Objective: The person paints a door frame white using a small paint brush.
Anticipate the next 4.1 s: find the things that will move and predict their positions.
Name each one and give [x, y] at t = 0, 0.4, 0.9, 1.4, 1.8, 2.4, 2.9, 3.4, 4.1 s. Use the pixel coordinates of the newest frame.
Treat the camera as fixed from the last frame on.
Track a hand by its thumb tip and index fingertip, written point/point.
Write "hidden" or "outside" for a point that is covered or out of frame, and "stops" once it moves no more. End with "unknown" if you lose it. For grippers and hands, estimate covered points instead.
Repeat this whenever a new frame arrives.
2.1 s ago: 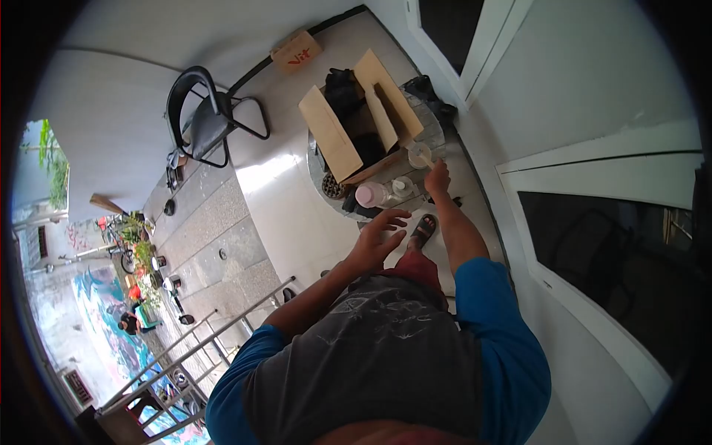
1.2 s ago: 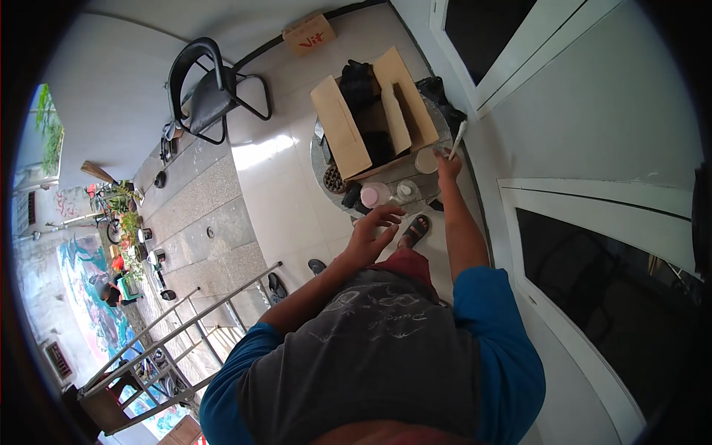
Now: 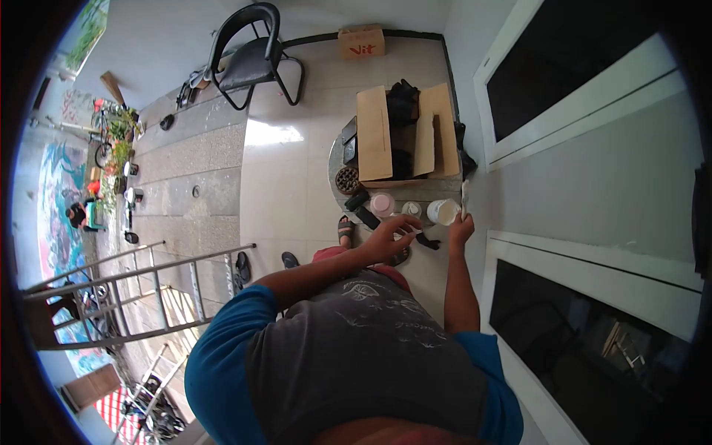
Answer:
small paint brush with purple-tipped handle: [464, 202] [504, 227] [516, 248] [427, 209] [285, 156] [201, 119] [204, 71] [223, 29] outside
plastic cup of white paint: [444, 212] [461, 246] [465, 276] [395, 249] [271, 216] [204, 186] [193, 135] [199, 77] [222, 25]
left hand: [412, 234]/[418, 222] [444, 233]/[445, 222] [461, 249]/[472, 270] [395, 228]/[413, 237] [275, 210]/[293, 206] [199, 189]/[210, 181] [192, 135]/[200, 130] [198, 75]/[211, 71] [222, 20]/[233, 20]
right hand: [459, 210]/[461, 215] [492, 240]/[490, 246] [501, 266]/[499, 271] [418, 226]/[424, 229] [281, 185]/[292, 179] [205, 123]/[205, 136] [207, 75]/[207, 83] [222, 35]/[225, 37] outside

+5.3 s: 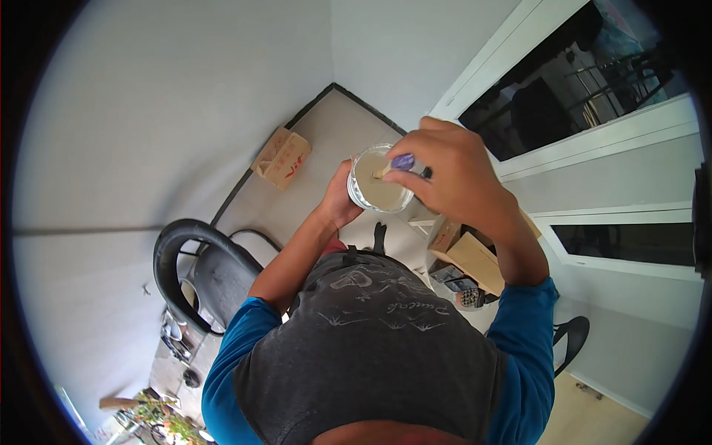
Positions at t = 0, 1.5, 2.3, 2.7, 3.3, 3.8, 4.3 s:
small paint brush with purple-tipped handle: [389, 168] [516, 55] [529, 59] [519, 41] [503, 29] [494, 28] [503, 40]
plastic cup of white paint: [377, 180] [468, 77] [486, 80] [482, 65] [470, 56] [463, 54] [464, 45]
left hand: [357, 156]/[388, 158] [462, 66]/[477, 77] [478, 62]/[492, 78] [475, 51]/[487, 64] [467, 39]/[477, 57] [459, 37]/[470, 55] [460, 34]/[473, 51]
right hand: [396, 174]/[401, 158] [517, 54]/[520, 50] [536, 61]/[537, 61] [526, 43]/[529, 43] [509, 32]/[511, 32] [500, 30]/[502, 31] [517, 47]/[517, 50]

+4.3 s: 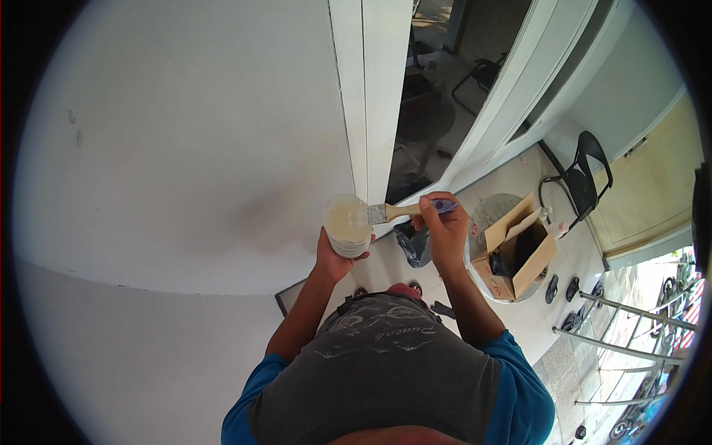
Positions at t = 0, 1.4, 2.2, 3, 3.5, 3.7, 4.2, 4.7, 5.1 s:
small paint brush with purple-tipped handle: [398, 211] [414, 55] [397, 140] [411, 36] [395, 141] [426, 28] [411, 106] [402, 139] [423, 31]
plastic cup of white paint: [348, 225] [371, 249] [376, 250] [377, 249] [376, 250] [378, 248] [375, 251] [376, 249] [381, 242]
left hand: [329, 220]/[358, 216] [352, 254]/[377, 236] [356, 257]/[381, 238] [356, 255]/[382, 237] [356, 255]/[381, 237] [357, 254]/[383, 236] [360, 256]/[383, 238] [357, 255]/[382, 238] [361, 247]/[387, 232]
right hand: [421, 201]/[420, 199] [432, 90]/[423, 74] [404, 147]/[396, 138] [421, 41]/[413, 29] [406, 151]/[396, 143] [429, 34]/[431, 19] [409, 106]/[414, 99] [404, 137]/[405, 129] [431, 57]/[431, 47]

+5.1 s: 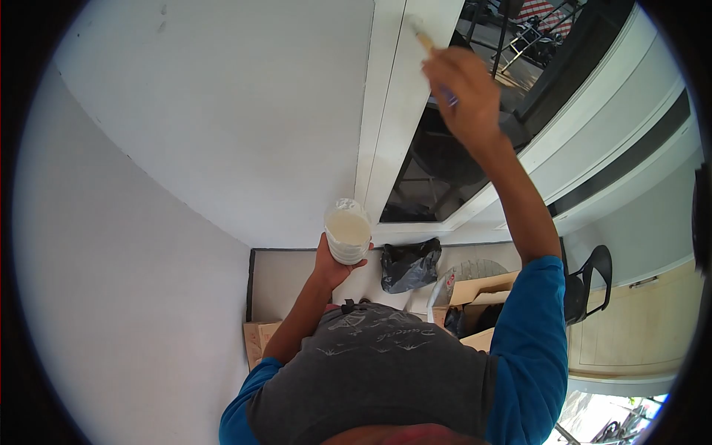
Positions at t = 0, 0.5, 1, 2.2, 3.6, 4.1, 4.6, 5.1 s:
small paint brush with purple-tipped handle: [429, 50] [429, 37] [405, 131] [421, 232] [429, 224] [410, 223] [351, 191] [350, 201]
plastic cup of white paint: [348, 230] [347, 227] [346, 228] [388, 241] [379, 237] [370, 225] [332, 202] [327, 195]
left hand: [329, 226]/[357, 225] [328, 223]/[358, 222] [328, 225]/[356, 222] [368, 228]/[387, 221] [358, 226]/[381, 223] [350, 212]/[375, 213] [312, 184]/[337, 192] [313, 177]/[336, 191]
right hand: [432, 75]/[428, 63] [429, 55]/[426, 44] [409, 140]/[406, 134] [429, 240]/[429, 223] [450, 215]/[455, 212] [426, 222]/[438, 220] [368, 185]/[378, 189] [380, 207]/[378, 207]

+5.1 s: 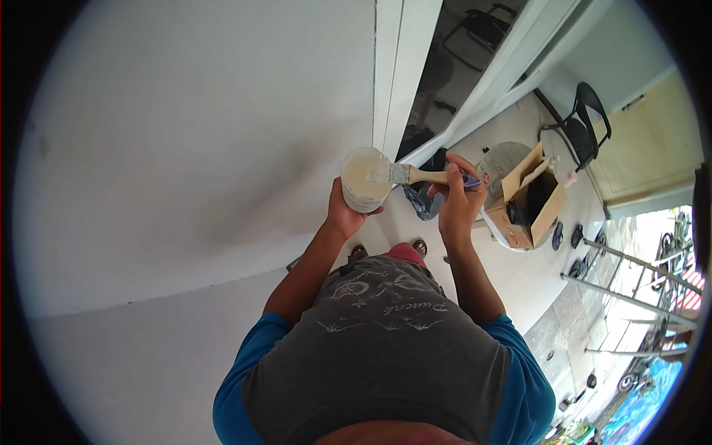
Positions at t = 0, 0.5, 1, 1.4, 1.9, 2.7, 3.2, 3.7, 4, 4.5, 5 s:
small paint brush with purple-tipped handle: [418, 175] [439, 130] [416, 109] [438, 76] [407, 136] [423, 87] [407, 135] [409, 121] [403, 130] [407, 86] [430, 31]
plastic cup of white paint: [366, 179] [366, 183] [342, 196] [341, 197] [339, 194] [339, 192] [338, 193] [341, 192] [341, 191] [347, 191] [358, 204]
left hand: [339, 171]/[371, 169] [342, 174]/[374, 175] [321, 190]/[349, 185] [320, 191]/[350, 189] [317, 187]/[348, 184] [320, 185]/[348, 183] [319, 185]/[348, 183] [323, 183]/[352, 182] [322, 183]/[351, 182] [326, 184]/[356, 181] [336, 202]/[365, 190]
right hand: [455, 164]/[451, 165] [473, 147]/[454, 139] [437, 122]/[426, 116] [462, 83]/[447, 77] [421, 138]/[412, 136] [448, 90]/[434, 87] [422, 134]/[412, 134] [425, 129]/[414, 125] [407, 142]/[408, 128] [421, 121]/[415, 103] [439, 76]/[438, 52]

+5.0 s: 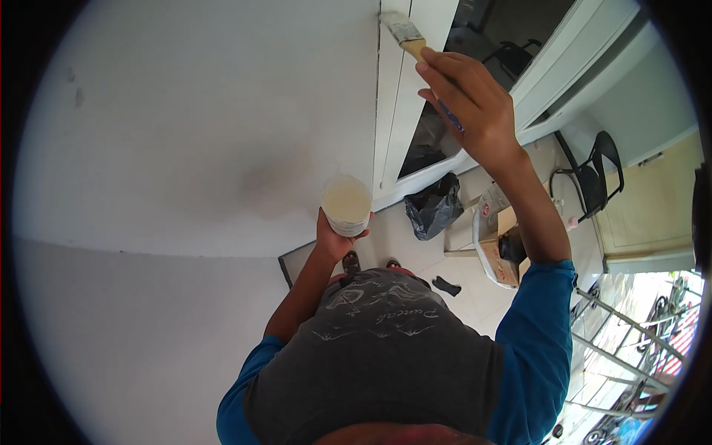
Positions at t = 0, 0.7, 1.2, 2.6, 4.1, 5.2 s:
small paint brush with purple-tipped handle: [418, 52] [453, 35] [428, 85] [398, 144] [416, 112] [405, 143]
plastic cup of white paint: [346, 206] [361, 223] [365, 223] [363, 223] [369, 227] [369, 226]
left hand: [326, 200]/[355, 195] [341, 220]/[370, 210] [341, 221]/[370, 211] [343, 224]/[370, 211] [349, 223]/[377, 213] [352, 224]/[379, 214]
right hand: [423, 95]/[421, 72] [456, 66]/[458, 46] [436, 102]/[429, 80] [404, 161]/[398, 147] [419, 126]/[417, 109] [409, 164]/[408, 151]

